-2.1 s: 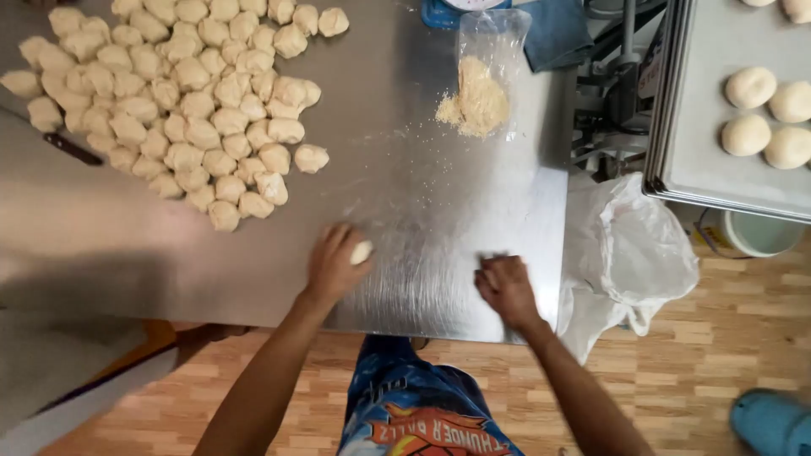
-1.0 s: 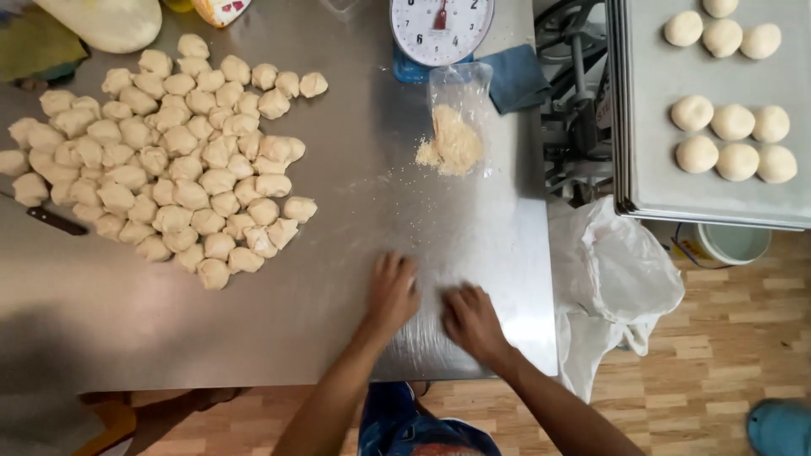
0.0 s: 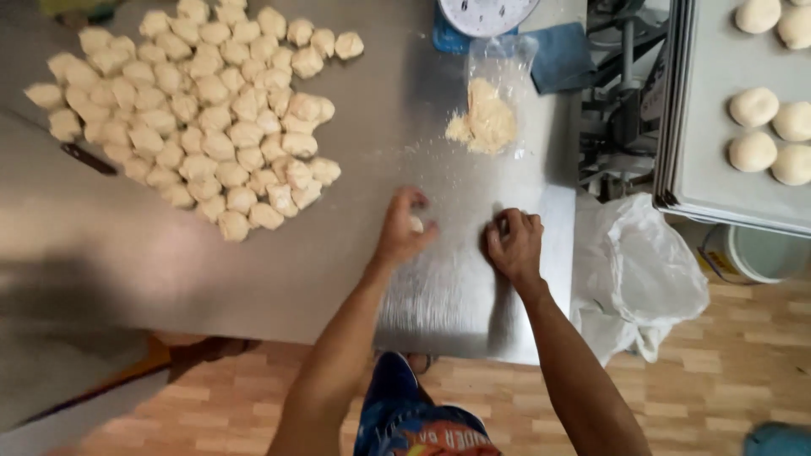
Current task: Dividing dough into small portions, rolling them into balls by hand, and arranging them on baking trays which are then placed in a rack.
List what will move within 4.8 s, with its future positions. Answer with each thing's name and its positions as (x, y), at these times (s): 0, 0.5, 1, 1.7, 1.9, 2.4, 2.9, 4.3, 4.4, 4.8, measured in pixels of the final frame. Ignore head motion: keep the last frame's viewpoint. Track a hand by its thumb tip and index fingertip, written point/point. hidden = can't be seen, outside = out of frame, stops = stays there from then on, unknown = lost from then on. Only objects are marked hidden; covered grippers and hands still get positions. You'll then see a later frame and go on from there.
small dough ball: (414, 224) (389, 229) (506, 325) (482, 291) (522, 255) (516, 258) (498, 225) (494, 221) (492, 193) (449, 126)
small dough ball: (507, 232) (512, 250) (494, 248) (395, 255) (369, 244) (376, 250) (384, 235) (376, 245) (371, 235) (407, 176)
left hand: (433, 226)/(424, 199) (364, 200)/(370, 192) (504, 262)/(527, 247) (405, 259)/(404, 245) (382, 240)/(374, 234) (384, 241)/(379, 244) (397, 231)/(390, 229) (391, 254)/(372, 236) (389, 243)/(364, 223) (416, 184)/(411, 157)
right hand: (490, 228)/(499, 222) (398, 255)/(386, 231) (492, 329)/(496, 305) (464, 283)/(463, 279) (500, 246)/(509, 244) (498, 249)/(499, 237) (487, 218)/(490, 219) (482, 232)/(503, 211) (481, 207)/(502, 180) (452, 143)/(449, 114)

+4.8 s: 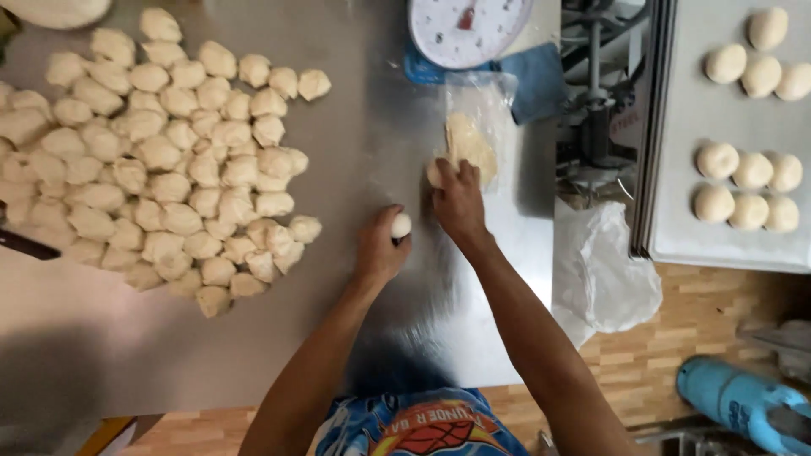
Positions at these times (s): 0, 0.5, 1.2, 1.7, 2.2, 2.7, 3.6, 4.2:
small dough ball: (438, 174) (480, 254) (485, 250) (486, 272) (610, 316) outside outside outside
small dough ball: (399, 225) (399, 238) (405, 234) (398, 246) (495, 244) (760, 6) (799, 21) outside
left hand: (409, 232)/(402, 205) (411, 250)/(404, 224) (439, 215)/(428, 183) (399, 254)/(393, 221) (498, 252)/(489, 242) (769, 8)/outside outside (653, 206)/(642, 199)
right hand: (442, 190)/(438, 162) (468, 265)/(492, 243) (462, 230)/(473, 214) (487, 264)/(485, 236) (609, 327)/(608, 304) outside outside/(806, 34) outside

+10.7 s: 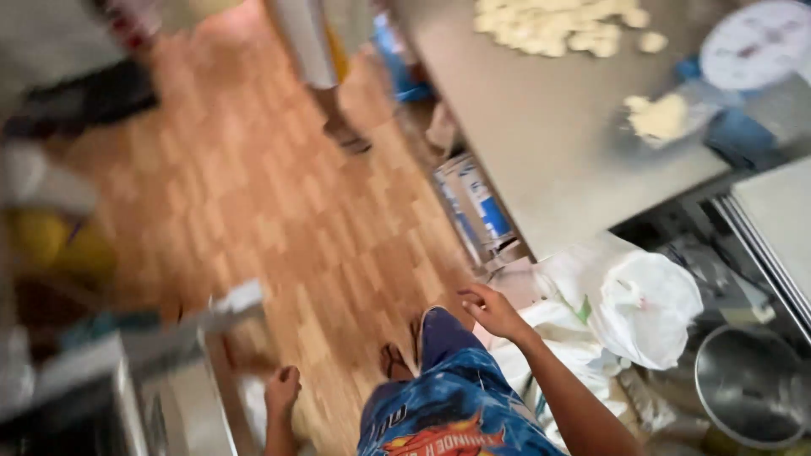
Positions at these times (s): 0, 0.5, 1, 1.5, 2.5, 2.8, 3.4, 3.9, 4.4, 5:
small dough ball: hidden hidden (543, 2) (534, 42) (543, 96) (496, 98) (505, 90) (510, 99) (511, 113) (528, 102)
small dough ball: hidden hidden (548, 44) (562, 167) (575, 147) (554, 189) (580, 172) (567, 182) (550, 189) (590, 187)
left hand: (296, 367)/(298, 369) (419, 175)/(420, 171) (533, 14)/outside (533, 51)/(532, 39) (554, 104)/(552, 97) (500, 104)/(503, 96) (512, 94)/(512, 89) (514, 103)/(519, 96) (514, 120)/(520, 111) (534, 104)/(537, 97)
right hand: (465, 302)/(457, 292) (531, 101)/(531, 93) (541, 48)/(554, 41) (547, 164)/(557, 163) (565, 137)/(577, 135) (541, 182)/(547, 180) (580, 160)/(577, 159) (565, 172)/(562, 172) (543, 178)/(545, 176) (589, 177)/(591, 178)

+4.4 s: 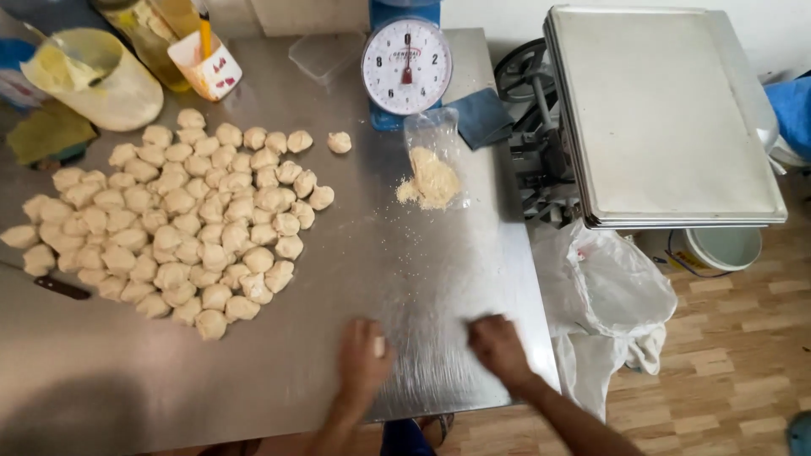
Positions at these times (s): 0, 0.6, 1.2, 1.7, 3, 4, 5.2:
small dough ball: (376, 346) (370, 318) (380, 323) (377, 324) (359, 293) (367, 298) (673, 168)
small dough ball: (489, 339) (504, 295) (495, 311) (445, 250) (455, 291) (461, 300) outside
left hand: (386, 344)/(379, 335) (375, 309)/(370, 306) (402, 335)/(368, 303) (389, 331)/(369, 311) (374, 304)/(355, 270) (369, 299)/(363, 287) (698, 160)/(678, 131)
right hand: (470, 338)/(469, 335) (488, 286)/(493, 287) (480, 324)/(504, 294) (447, 262)/(456, 234) (464, 311)/(485, 280) (464, 310)/(455, 290) outside

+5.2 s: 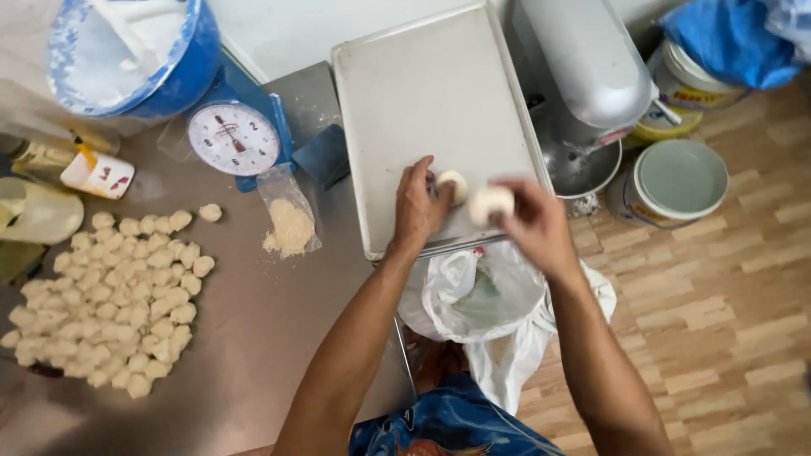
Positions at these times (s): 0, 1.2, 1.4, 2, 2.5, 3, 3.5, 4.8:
small dough ball: (490, 205) (437, 147) (439, 147) (439, 150) (432, 153) stops
small dough ball: hidden hidden hidden hidden hidden (157, 297) (224, 362) (249, 344)
small dough ball: hidden hidden hidden hidden hidden (195, 270) (295, 319) (308, 298)
left hand: (449, 185)/(431, 158) (443, 177)/(429, 159) (469, 216)/(458, 180) (474, 230)/(462, 191) (267, 338)/(260, 324) (162, 293)/(157, 286) (233, 351)/(224, 352) (257, 334)/(250, 334)
right hand: (490, 214)/(491, 186) (437, 140)/(425, 114) (463, 138)/(436, 125) (466, 169)/(436, 142) (325, 273)/(299, 256) (194, 277)/(178, 267) (290, 313)/(290, 323) (296, 301)/(297, 295)

